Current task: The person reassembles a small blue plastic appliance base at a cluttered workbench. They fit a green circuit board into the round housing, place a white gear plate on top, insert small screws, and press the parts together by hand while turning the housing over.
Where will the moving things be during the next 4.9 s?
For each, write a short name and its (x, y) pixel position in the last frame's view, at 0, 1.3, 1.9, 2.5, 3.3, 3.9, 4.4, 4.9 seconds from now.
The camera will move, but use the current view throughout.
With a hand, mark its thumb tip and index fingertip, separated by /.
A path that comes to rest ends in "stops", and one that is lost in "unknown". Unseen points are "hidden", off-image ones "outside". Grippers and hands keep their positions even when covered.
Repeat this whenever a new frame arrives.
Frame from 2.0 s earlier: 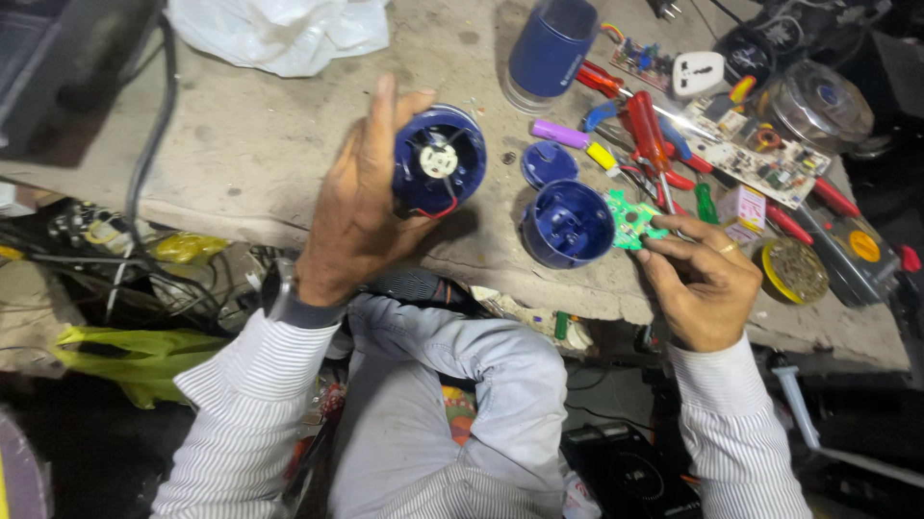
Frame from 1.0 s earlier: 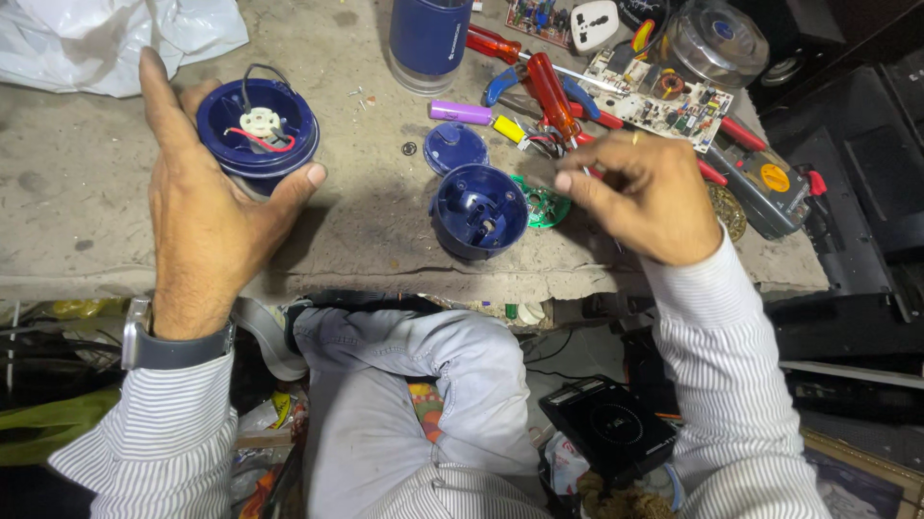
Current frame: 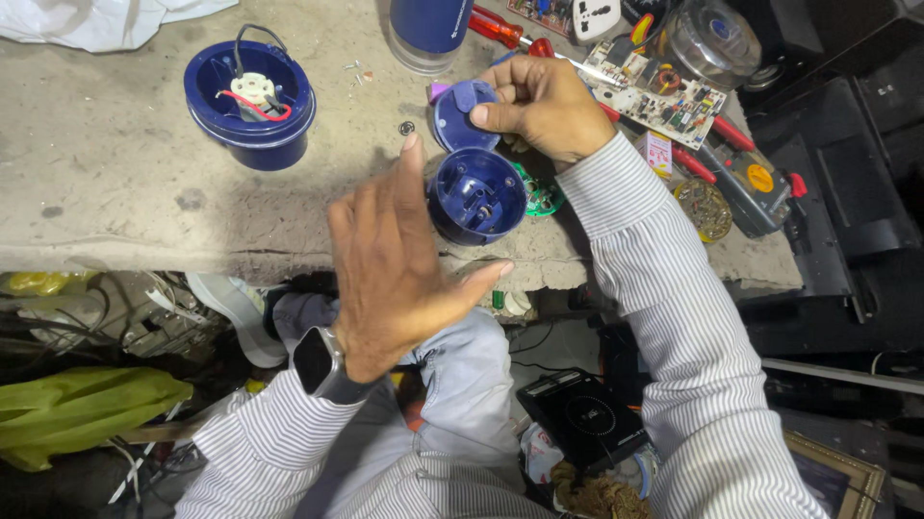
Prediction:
blue cup-shaped base housing: (476, 196) (445, 102) (421, 98) (420, 99) (405, 89) (389, 84) (436, 104) (432, 105)
round blue cover plate with rim: (466, 117) (537, 128) (536, 116) (517, 116) (467, 152) (516, 153) (537, 151) (488, 98)
left hand: (503, 267)/(405, 146) (415, 99)/(451, 86) (360, 85)/(427, 80) (374, 94)/(421, 84) (446, 146)/(411, 88) (430, 160)/(413, 95) (451, 154)/(452, 109) (451, 145)/(466, 119)
right hand: (478, 116)/(480, 91) (557, 146)/(558, 125) (560, 122)/(558, 107) (547, 126)/(550, 104) (494, 152)/(510, 114) (523, 185)/(530, 173) (524, 188)/(523, 189) (479, 149)/(492, 140)

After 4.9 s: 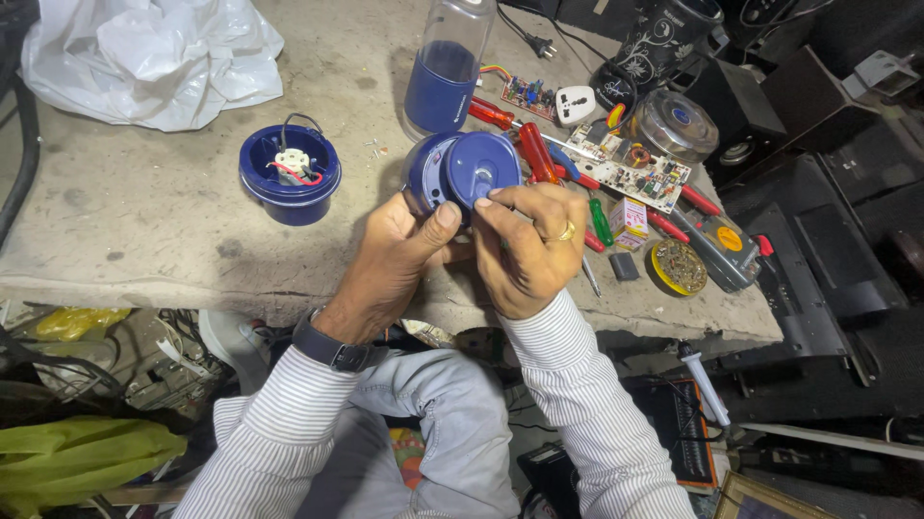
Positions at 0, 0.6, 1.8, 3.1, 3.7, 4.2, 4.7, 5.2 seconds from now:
blue cup-shaped base housing: (436, 176) (443, 215) (432, 248) (432, 248) (432, 248) (432, 248) (432, 248) (421, 221)
round blue cover plate with rim: (481, 170) (520, 180) (482, 186) (489, 186) (486, 184) (480, 189) (484, 192) (496, 184)
left hand: (451, 207)/(464, 187) (458, 196)/(405, 191) (479, 187)/(475, 164) (477, 220)/(491, 141) (474, 210)/(482, 145) (469, 201)/(463, 135) (463, 198)/(446, 122) (455, 269)/(374, 155)
right hand: (475, 211)/(484, 203) (553, 176)/(551, 171) (531, 200)/(550, 174) (534, 192)/(530, 182) (524, 196)/(528, 174) (521, 200)/(533, 181) (522, 200)/(515, 183) (527, 194)/(548, 163)

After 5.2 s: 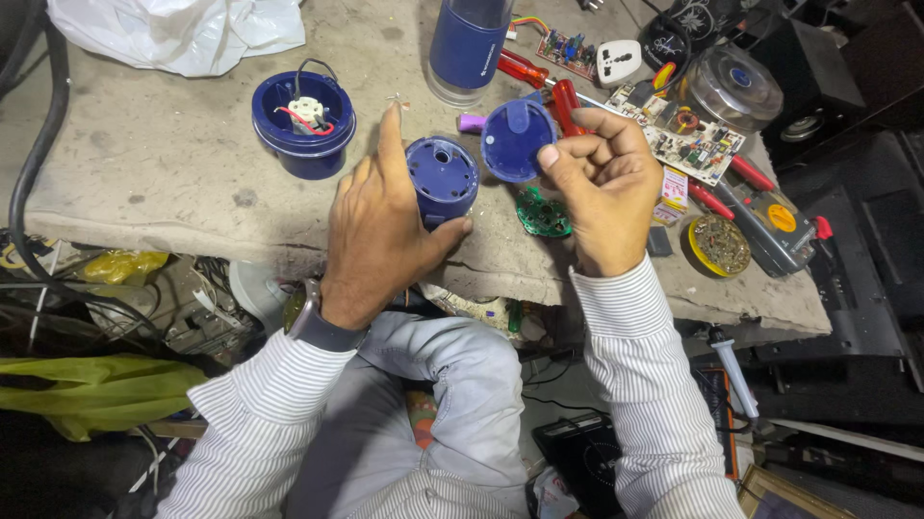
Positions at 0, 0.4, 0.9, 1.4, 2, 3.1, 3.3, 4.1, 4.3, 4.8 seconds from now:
blue cup-shaped base housing: (439, 180) (443, 178) (443, 176) (430, 186) (441, 185) (423, 187) (422, 189) (408, 176) (414, 172) (422, 164)
round blue cover plate with rim: (518, 141) (503, 135) (463, 154) (429, 175) (436, 180) (437, 191) (424, 196) (403, 197) (413, 180) (425, 174)
left hand: (468, 230)/(386, 102) (461, 218)/(404, 122) (448, 215)/(400, 122) (453, 225)/(389, 126) (442, 223)/(395, 126) (431, 227)/(376, 117) (441, 212)/(396, 134) (397, 192)/(388, 123) (412, 177)/(402, 124) (423, 174)/(407, 122)
right hand: (551, 152)/(577, 118) (535, 145)/(566, 108) (479, 178)/(507, 143) (438, 219)/(490, 136) (423, 229)/(465, 127) (425, 239)/(444, 157) (419, 234)/(432, 156) (432, 210)/(441, 138) (447, 185)/(453, 137) (437, 199)/(460, 131)

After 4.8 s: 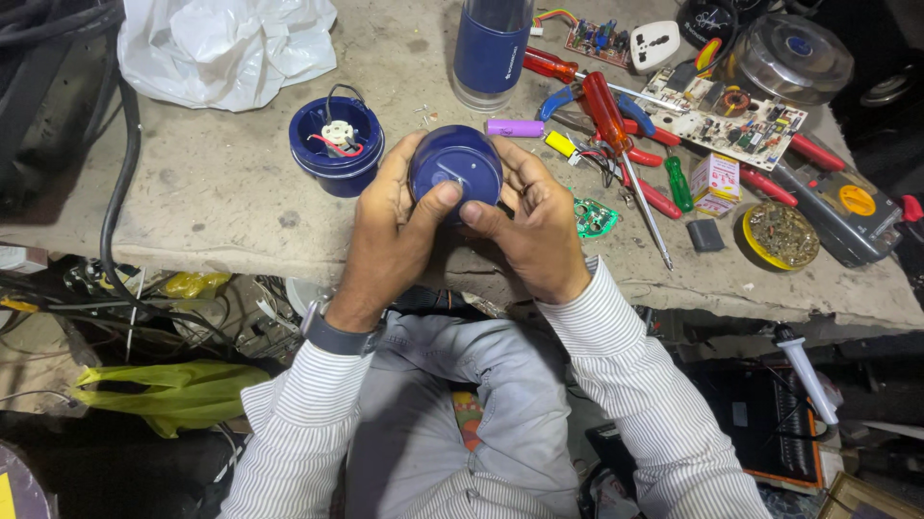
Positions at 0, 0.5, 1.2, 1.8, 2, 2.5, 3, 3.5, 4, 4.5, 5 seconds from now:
blue cup-shaped base housing: (455, 172) (458, 177) (444, 178) (439, 182) (436, 178) (447, 173) (454, 171) (452, 162) (459, 166) (458, 167) (469, 169)
round blue cover plate with rim: (455, 183) (464, 177) (434, 195) (419, 204) (415, 202) (425, 198) (434, 191) (441, 175) (454, 179) (455, 182) (471, 170)
left hand: (452, 184)/(435, 133) (443, 191)/(439, 146) (449, 189)/(433, 125) (440, 206)/(424, 132) (439, 196)/(419, 127) (436, 175)/(418, 117) (444, 173)/(424, 116) (456, 155)/(420, 109) (447, 160)/(425, 112) (446, 169)/(430, 122) (456, 181)/(436, 125)
right hand: (468, 207)/(489, 136) (483, 198)/(479, 149) (461, 219)/(480, 135) (441, 226)/(461, 157) (450, 229)/(459, 153) (467, 207)/(469, 150) (466, 200)/(500, 125) (483, 186)/(476, 137) (459, 205)/(481, 131) (477, 183)/(489, 125) (479, 191)/(493, 127)

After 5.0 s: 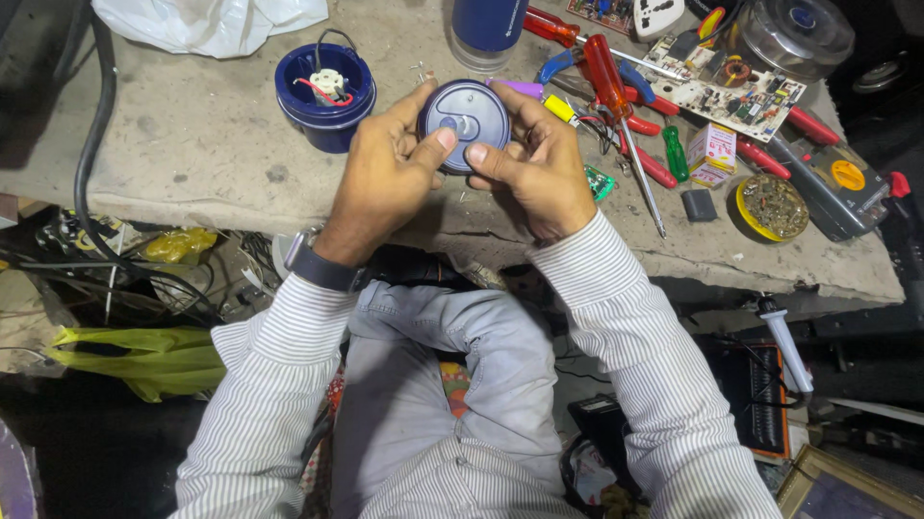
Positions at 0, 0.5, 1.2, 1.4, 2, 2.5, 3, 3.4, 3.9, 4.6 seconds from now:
blue cup-shaped base housing: (463, 125) (419, 121) (422, 143) (421, 160) (429, 162) (416, 159) (411, 166) (408, 167) (404, 187) (409, 180)
left hand: (451, 136)/(431, 78) (426, 181)/(416, 125) (465, 175)/(388, 77) (464, 189)/(370, 97) (467, 209)/(363, 102) (462, 214)/(338, 86) (459, 218)/(338, 90) (451, 220)/(332, 93) (464, 235)/(322, 99) (457, 225)/(301, 86)
right hand: (473, 148)/(490, 84) (471, 189)/(479, 172) (499, 112)/(501, 93) (465, 118)/(467, 98) (539, 131)/(542, 112) (498, 151)/(494, 133) (433, 177)/(416, 164) (424, 172)/(413, 153) (416, 172)/(400, 119) (408, 169)/(412, 119)

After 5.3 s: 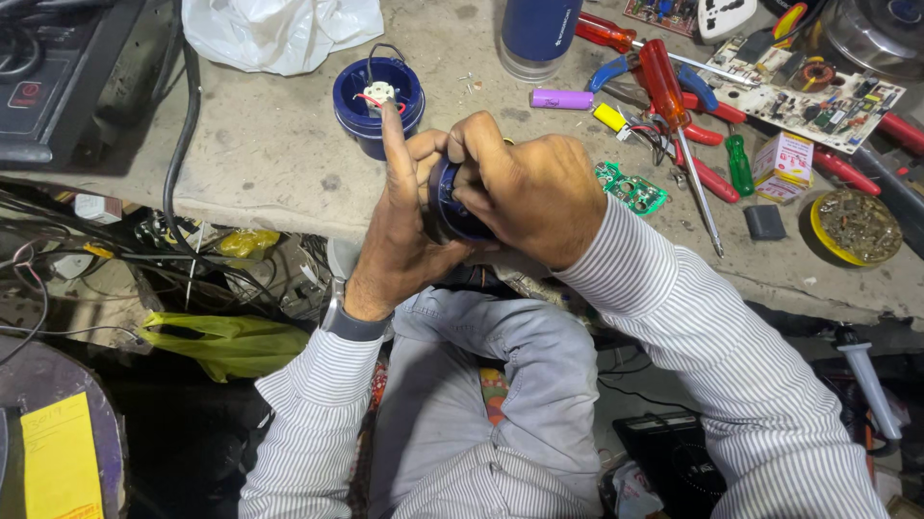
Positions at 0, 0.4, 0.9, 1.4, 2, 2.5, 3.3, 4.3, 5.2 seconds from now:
blue cup-shaped base housing: (458, 199) (452, 201) (452, 203) (465, 177) (466, 173) (470, 174) (465, 170) (468, 173) (464, 180)
green circuit board with white back: (631, 189) (631, 189) (631, 189) (631, 189) (631, 189) (631, 189) (540, 126) (477, 168) (532, 129)
left hand: (504, 243)/(377, 112) (502, 235)/(380, 109) (502, 247)/(388, 109) (486, 230)/(391, 107) (487, 229)/(400, 113) (474, 224)/(404, 112) (489, 230)/(389, 93) (481, 232)/(386, 94) (463, 246)/(388, 83)
right hand: (456, 187)/(467, 146) (458, 191)/(468, 152) (451, 190)/(456, 144) (694, 150)/(692, 134) (654, 148)/(659, 124) (637, 189)/(655, 145) (564, 152)/(569, 74) (509, 239)/(488, 210) (593, 176)/(575, 161)

